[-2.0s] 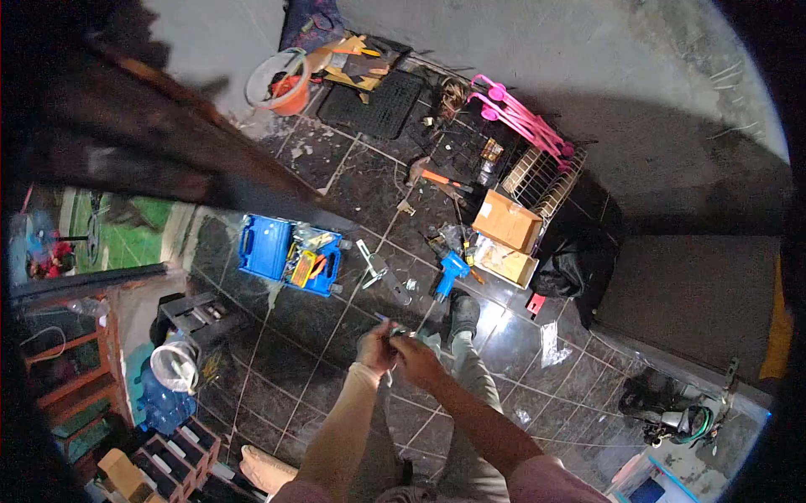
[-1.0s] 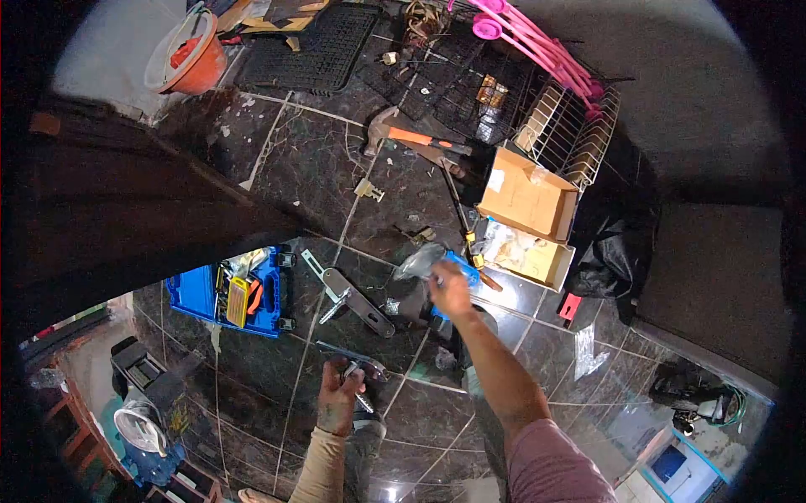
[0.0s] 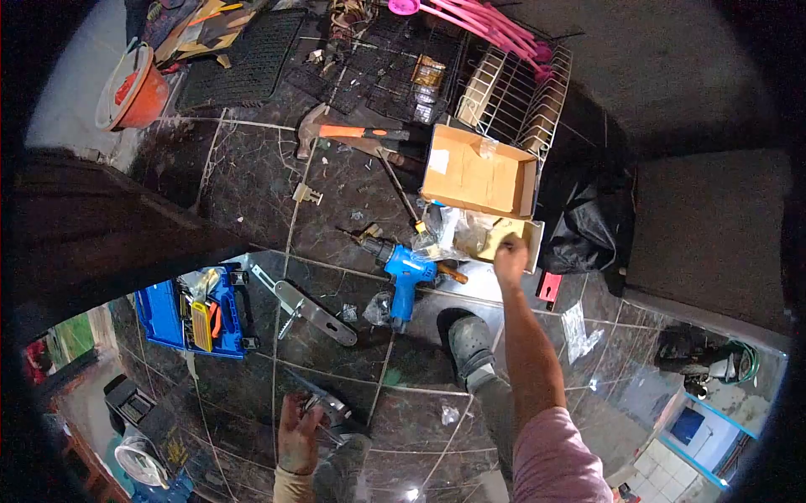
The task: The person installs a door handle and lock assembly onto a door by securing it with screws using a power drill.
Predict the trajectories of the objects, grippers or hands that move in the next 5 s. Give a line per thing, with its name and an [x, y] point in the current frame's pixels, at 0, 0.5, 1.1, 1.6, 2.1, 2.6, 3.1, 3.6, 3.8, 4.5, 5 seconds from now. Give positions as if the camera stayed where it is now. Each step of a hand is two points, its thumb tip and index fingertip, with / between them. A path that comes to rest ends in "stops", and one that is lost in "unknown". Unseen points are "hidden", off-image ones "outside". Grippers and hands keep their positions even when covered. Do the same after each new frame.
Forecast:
right hand: [500, 244]/[499, 240] [511, 258]/[515, 257] unknown

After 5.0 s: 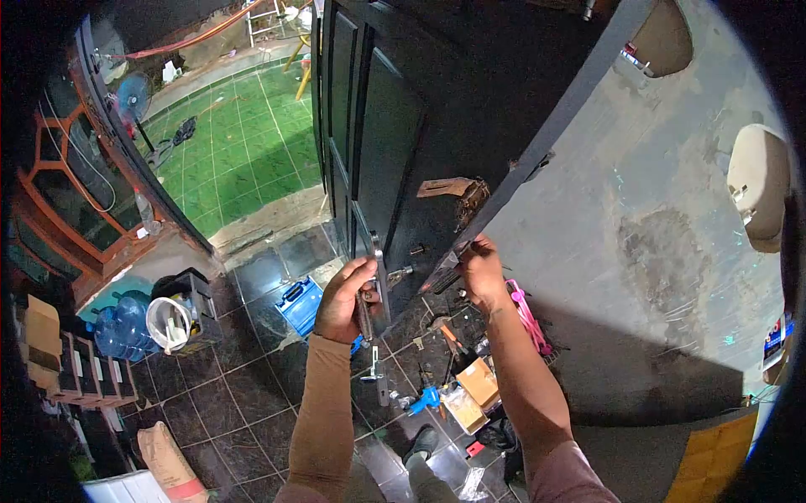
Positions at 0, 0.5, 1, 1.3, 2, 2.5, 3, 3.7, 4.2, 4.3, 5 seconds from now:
silver lever door handle with backplate: [378, 279] [380, 277] [367, 291] [357, 293] [310, 297] [326, 289] [390, 274] [399, 267] [406, 259] [412, 258] [417, 257]
left hand: [370, 264]/[374, 260] [389, 281]/[394, 279] [380, 296]/[376, 278] [372, 299]/[363, 292] [324, 306]/[318, 287] [343, 295]/[339, 280] [407, 281]/[400, 269] [394, 267]/[392, 264] [406, 265]/[402, 252] [413, 264]/[409, 250] [425, 259]/[418, 246]
right hand: [458, 244]/[454, 238] [459, 244]/[454, 238] [465, 241]/[463, 232] [421, 305]/[419, 300] [394, 271]/[394, 284] [398, 315]/[398, 319] [479, 247]/[472, 241] [458, 238]/[458, 235] stops

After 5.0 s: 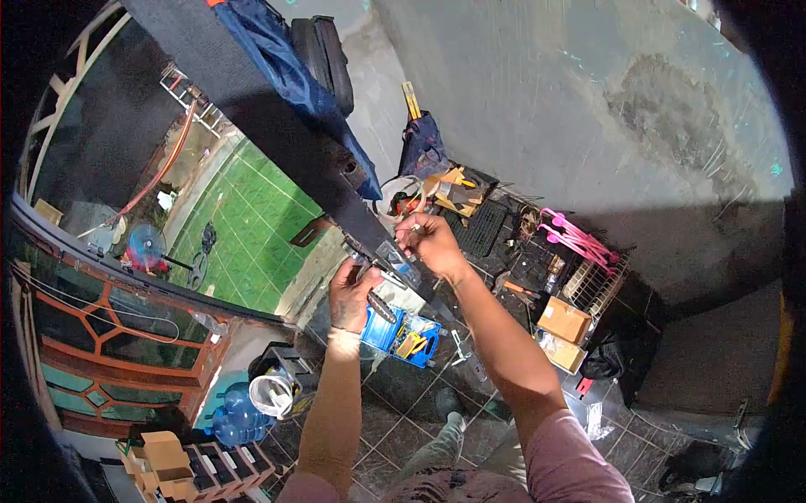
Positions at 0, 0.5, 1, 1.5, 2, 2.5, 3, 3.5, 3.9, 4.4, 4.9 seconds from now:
silver lever door handle with backplate: [371, 268] [370, 271] [376, 279] [379, 282] [378, 281] [383, 280] [355, 306] [367, 301] [380, 272] stops
left hand: [376, 268]/[370, 258] [381, 266]/[368, 247] [366, 282]/[367, 267] [392, 285]/[377, 270] [412, 292]/[378, 276] [414, 291]/[381, 277] [411, 285]/[375, 280] [411, 284]/[381, 278] [412, 292]/[381, 282] [389, 303]/[373, 289] [395, 302]/[376, 291]
right hand: [400, 235]/[397, 233] [409, 244]/[397, 234] [403, 242]/[393, 234] [389, 239]/[387, 241] [392, 243]/[387, 242] [391, 241]/[388, 241] [410, 267]/[404, 262] [409, 269]/[405, 263] [412, 269]/[405, 268] [418, 275]/[416, 265] [377, 279]/[394, 290]

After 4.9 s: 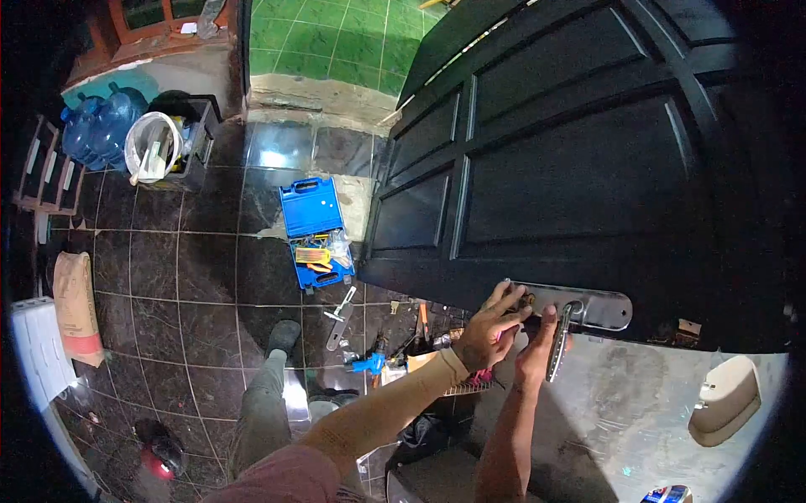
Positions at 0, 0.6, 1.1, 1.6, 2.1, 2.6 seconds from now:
left hand: [517, 327]/[532, 308] [515, 329]/[530, 310] [514, 327]/[530, 310] [513, 332]/[530, 310] [510, 314]/[517, 284] [513, 317]/[519, 289]
right hand: [551, 308]/[539, 326] [546, 309]/[534, 315] [549, 303]/[534, 313] [541, 299]/[534, 298] [539, 298]/[539, 296] [540, 297]/[531, 297]

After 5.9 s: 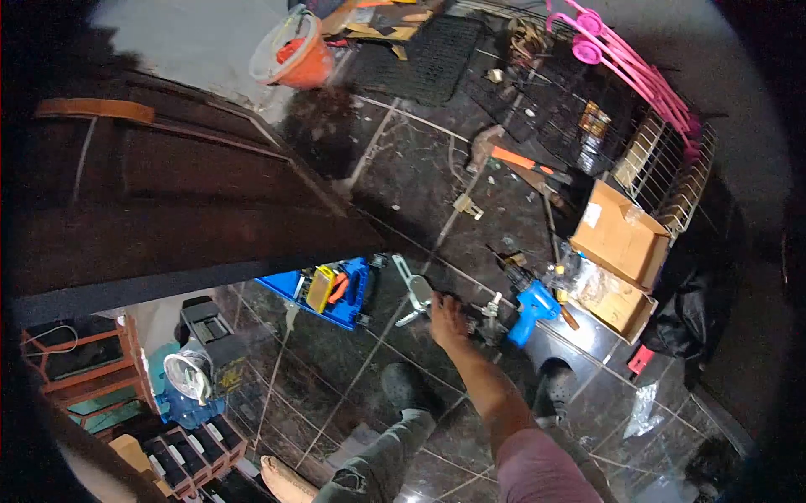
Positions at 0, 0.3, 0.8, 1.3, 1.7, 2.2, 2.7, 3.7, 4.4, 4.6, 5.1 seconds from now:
right hand: [433, 320]/[441, 296] [428, 334]/[443, 305] [360, 477]/[356, 414] unknown

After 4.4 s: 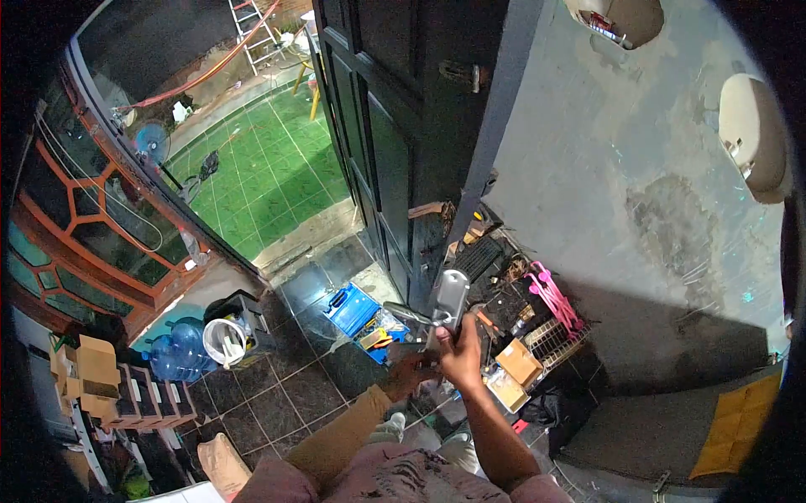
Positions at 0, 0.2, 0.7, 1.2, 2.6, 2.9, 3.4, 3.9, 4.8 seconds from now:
silver lever door handle with backplate: [411, 321] [408, 326] [409, 320] [393, 300] [413, 260] [415, 257] [415, 263] [402, 255] [408, 251]
silver lever door handle with backplate: [447, 308] [439, 312] [433, 348] [470, 328] [474, 260] [475, 264] [473, 261] [463, 263] [465, 267]
left hand: [439, 373]/[443, 356] [442, 370]/[437, 351] [410, 362]/[422, 353] [411, 335]/[422, 337] [433, 281]/[422, 260] [433, 278]/[423, 260] [434, 281]/[425, 268] [427, 281]/[420, 270] [432, 280]/[420, 260]
right hand: [436, 332]/[456, 325] [431, 333]/[448, 332] [448, 362]/[442, 328] [463, 340]/[466, 320] [466, 260]/[462, 250] [466, 263]/[467, 253] [464, 267]/[463, 238] [459, 271]/[460, 235] [458, 271]/[458, 237]

